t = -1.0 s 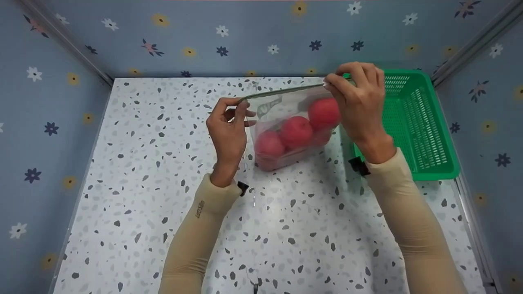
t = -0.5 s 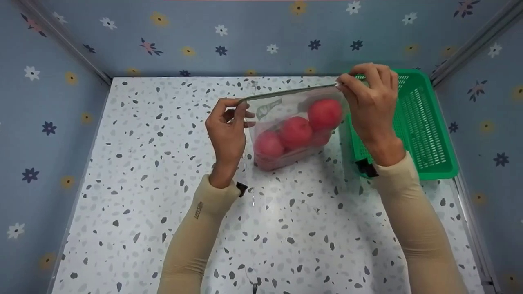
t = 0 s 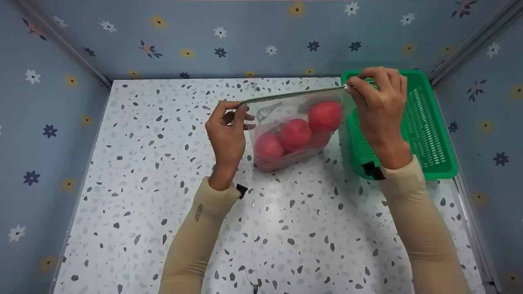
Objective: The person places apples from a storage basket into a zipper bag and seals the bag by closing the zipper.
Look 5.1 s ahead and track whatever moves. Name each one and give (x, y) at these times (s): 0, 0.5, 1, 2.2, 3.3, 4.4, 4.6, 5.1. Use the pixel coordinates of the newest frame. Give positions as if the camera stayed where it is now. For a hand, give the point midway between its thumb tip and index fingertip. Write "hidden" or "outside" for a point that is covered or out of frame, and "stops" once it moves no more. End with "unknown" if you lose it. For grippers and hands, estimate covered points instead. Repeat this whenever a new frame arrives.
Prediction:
clear zipper bag of apples: (296, 129) (298, 130) (299, 132) (310, 160) (295, 195) (293, 207) (293, 207) (284, 187)
left hand: (240, 103) (240, 104) (240, 108) (253, 136) (260, 193) (251, 152) (249, 153) (242, 133)
right hand: (341, 82) (352, 82) (364, 86) (372, 163) (333, 218) (316, 155) (316, 154) (314, 132)

